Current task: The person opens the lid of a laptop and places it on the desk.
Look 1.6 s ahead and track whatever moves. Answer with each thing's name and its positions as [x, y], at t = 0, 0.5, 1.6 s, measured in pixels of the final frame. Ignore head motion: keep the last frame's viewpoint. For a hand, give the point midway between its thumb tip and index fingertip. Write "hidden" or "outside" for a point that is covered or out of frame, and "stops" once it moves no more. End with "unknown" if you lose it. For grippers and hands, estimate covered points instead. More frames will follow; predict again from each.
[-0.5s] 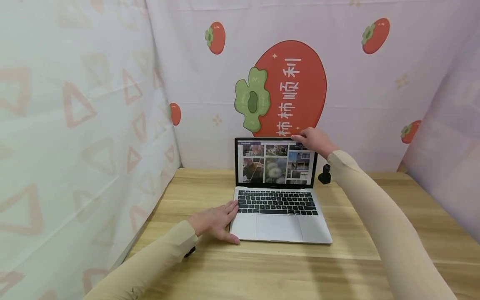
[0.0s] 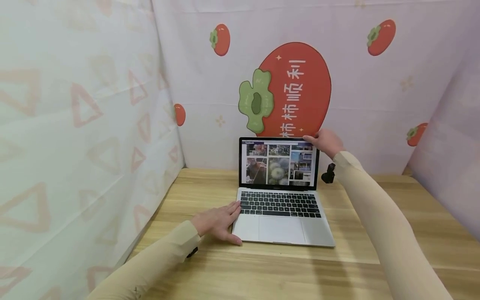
right hand: [310, 143] [320, 145] [326, 159]

